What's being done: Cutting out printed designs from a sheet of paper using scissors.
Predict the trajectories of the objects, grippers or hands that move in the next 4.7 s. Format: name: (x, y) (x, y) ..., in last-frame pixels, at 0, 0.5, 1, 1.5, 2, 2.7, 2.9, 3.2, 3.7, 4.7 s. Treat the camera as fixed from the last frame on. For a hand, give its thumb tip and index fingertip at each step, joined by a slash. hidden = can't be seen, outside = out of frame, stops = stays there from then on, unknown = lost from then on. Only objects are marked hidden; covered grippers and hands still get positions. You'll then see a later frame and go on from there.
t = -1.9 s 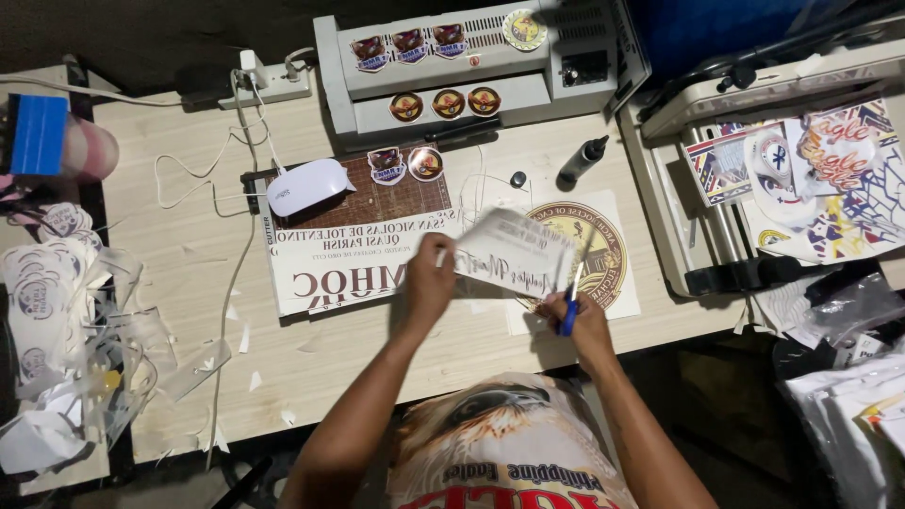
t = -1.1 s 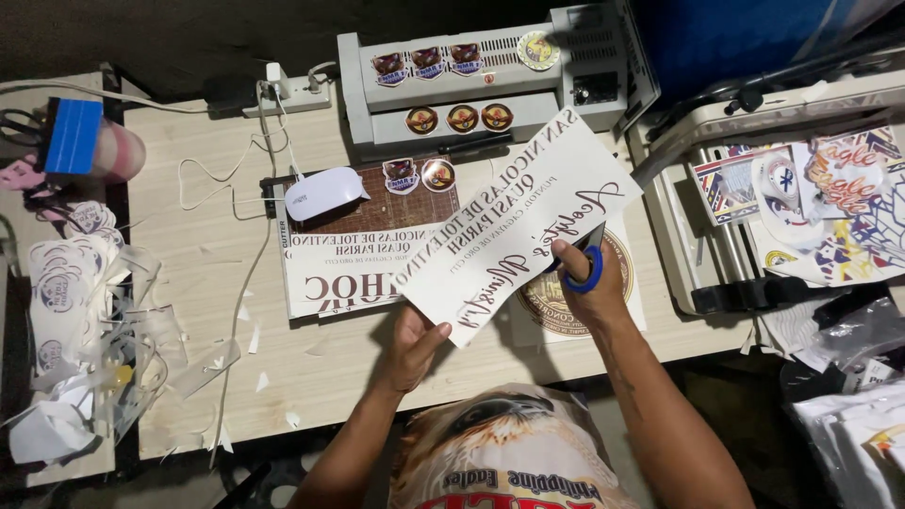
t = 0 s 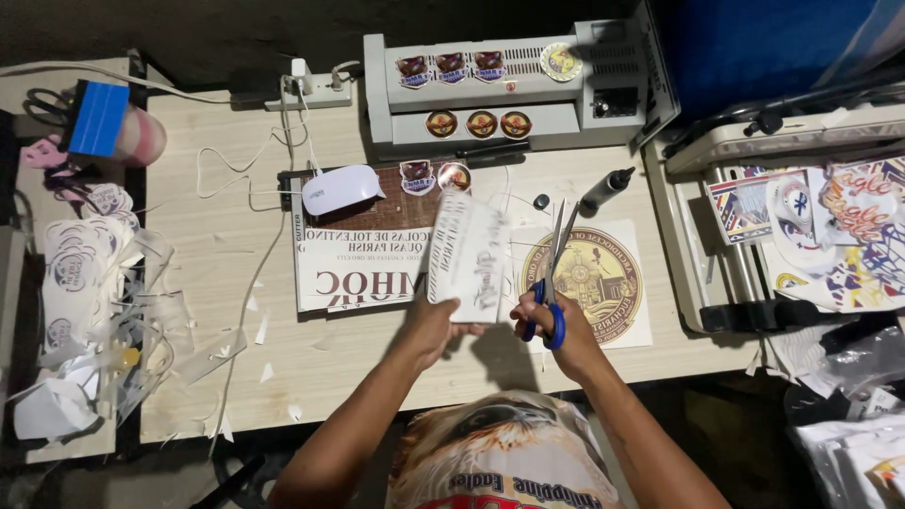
blue-handled scissors: (547, 286) (578, 281) (631, 252) (560, 279) (502, 324) (508, 318) (508, 315) (509, 314) (511, 311) (522, 305)
white sheet printed "Acolyte's Ministry": (470, 259) (491, 270) (518, 290) (440, 177) (410, 126) (415, 125) (411, 126) (419, 123) (423, 118) (451, 127)
left hand: (457, 293)/(459, 282) (448, 321)/(456, 282) (448, 334)/(450, 305) (419, 281)/(420, 287) (427, 248)/(433, 232) (437, 245)/(444, 231) (437, 243)/(443, 230) (439, 244)/(443, 228) (452, 248)/(445, 232) (462, 260)/(471, 275)
right hand: (527, 302)/(521, 308) (551, 295)/(549, 296) (591, 258)/(592, 248) (531, 293)/(537, 287) (477, 358)/(484, 347) (483, 350)/(489, 340) (482, 351)/(488, 339) (484, 349)/(491, 337) (487, 339)/(493, 339) (494, 334)/(501, 330)

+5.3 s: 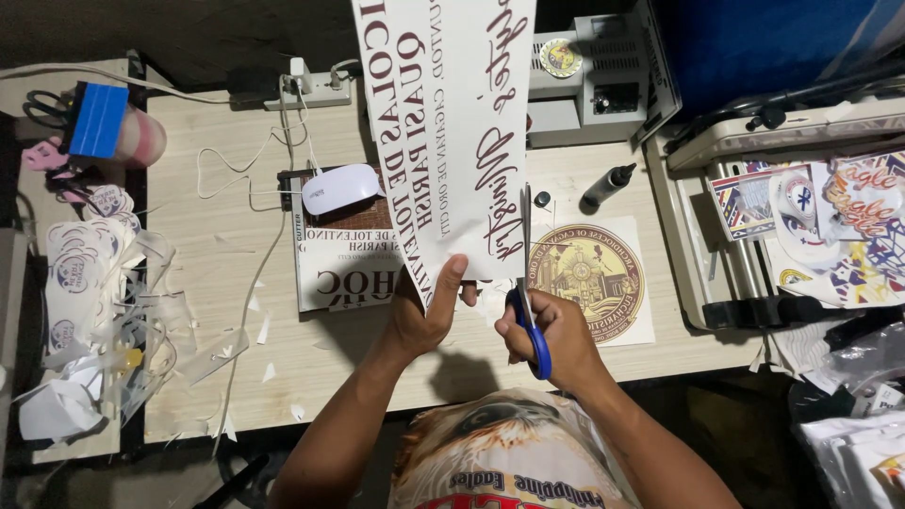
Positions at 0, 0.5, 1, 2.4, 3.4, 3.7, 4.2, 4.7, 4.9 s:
blue-handled scissors: (526, 297) (540, 283) (542, 282) (573, 255) (585, 234) (590, 232) (594, 230) (592, 237) (605, 238)
white sheet printed "Acolyte's Ministry": (451, 127) (479, 140) (472, 143) (500, 158) (509, 174) (516, 181) (518, 179) (524, 182) (534, 193)
left hand: (464, 261)/(473, 275) (472, 272)/(482, 283) (475, 275)/(485, 280) (491, 300)/(503, 295) (487, 315)/(494, 326) (488, 319)/(495, 326) (487, 319)/(494, 328) (491, 319)/(494, 329) (492, 325)/(495, 336)
right hand: (497, 323)/(505, 331) (504, 315)/(509, 311) (503, 306)/(503, 303) (525, 275)/(523, 256) (535, 266)/(530, 239) (540, 261)/(532, 237) (544, 259)/(539, 240) (539, 254)/(538, 241) (552, 250)/(548, 231)

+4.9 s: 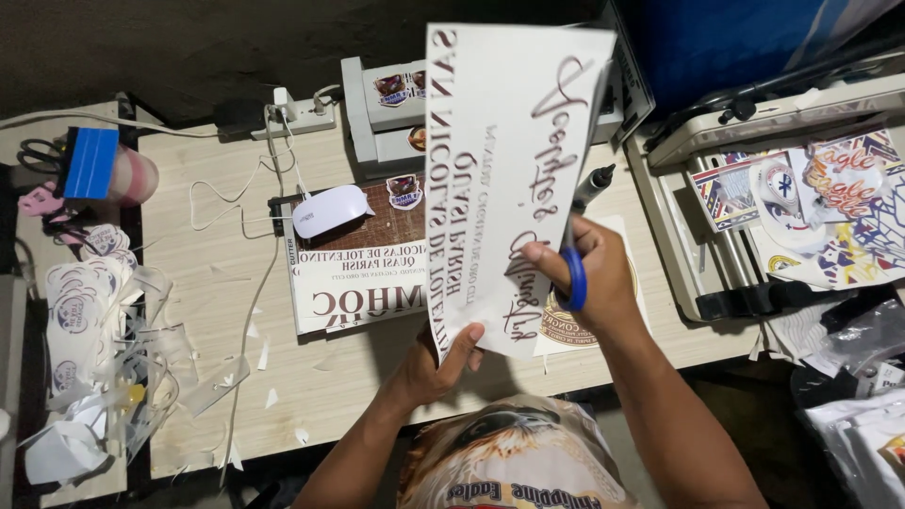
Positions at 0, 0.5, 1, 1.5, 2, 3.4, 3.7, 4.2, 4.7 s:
blue-handled scissors: (573, 230) (566, 226) (538, 242) (389, 290) (478, 283) (434, 330) stops
white sheet printed "Acolyte's Ministry": (509, 194) (515, 204) (493, 291) (381, 296) (377, 291) (391, 296) (396, 279) (388, 264) (392, 263)
stack of white sheets with maroon lettering: (366, 286) (366, 286) (366, 286) (366, 286) (366, 286) (368, 293) (369, 278) (366, 267) (372, 265)
left hand: (480, 327)/(485, 337) (482, 333)/(488, 342) (423, 347)/(427, 325) (312, 314)/(301, 300) (353, 344)/(365, 344) (355, 320)/(351, 312) (350, 309)/(348, 291) (318, 316)/(313, 302) (333, 310)/(331, 300)
right hand: (528, 248)/(525, 230) (532, 238)/(528, 228) (581, 250)/(591, 239) (467, 297)/(471, 292) (549, 310)/(556, 298) (472, 275)/(493, 259) (464, 279)/(466, 264) (457, 254)/(450, 249) (462, 259)/(451, 252)

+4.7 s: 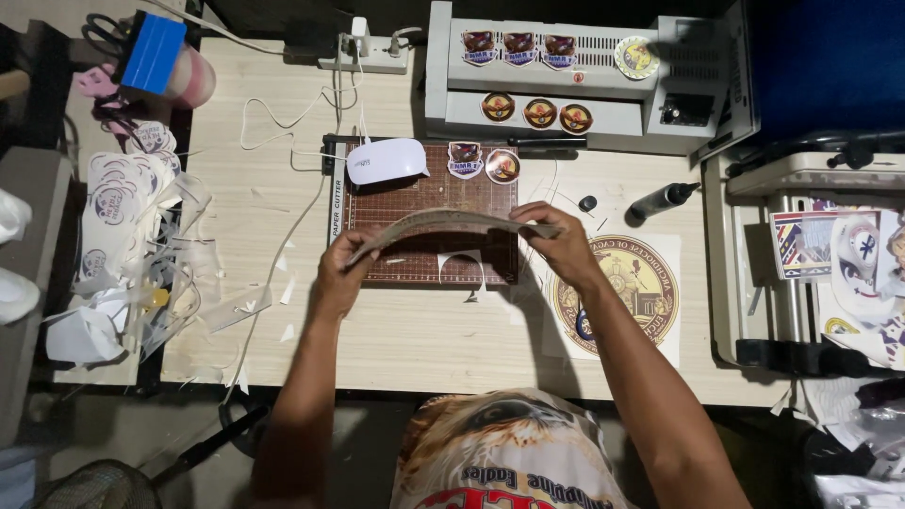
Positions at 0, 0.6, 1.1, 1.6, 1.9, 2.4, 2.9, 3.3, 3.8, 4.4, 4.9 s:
white sheet printed "Acolyte's Ministry": (450, 222) (443, 211) (445, 216) (440, 237) (441, 240) (439, 227) (455, 240) (477, 278) (479, 256) (506, 253) (557, 198)
stack of white sheets with maroon lettering: (450, 221) (443, 208) (446, 213) (440, 233) (442, 238) (440, 222) (459, 237) (486, 275) (489, 250) (522, 233) (578, 153)
left hand: (379, 254)/(380, 243) (383, 248)/(382, 229) (386, 244)/(379, 238) (384, 242)/(387, 227) (387, 249)/(389, 230) (388, 248)/(390, 235) (389, 252)/(390, 248) (402, 276)/(423, 246) (410, 262)/(426, 223) (421, 248)/(446, 208) (425, 197)/(460, 177)
right hand: (522, 236)/(514, 226) (524, 247)/(517, 227) (513, 237)/(510, 233) (516, 239)/(509, 231) (514, 240)/(507, 228) (507, 247)/(501, 234) (530, 242)/(525, 230) (562, 270)/(555, 260) (681, 478)/(681, 442) (668, 435)/(669, 338) (623, 171)/(613, 162)

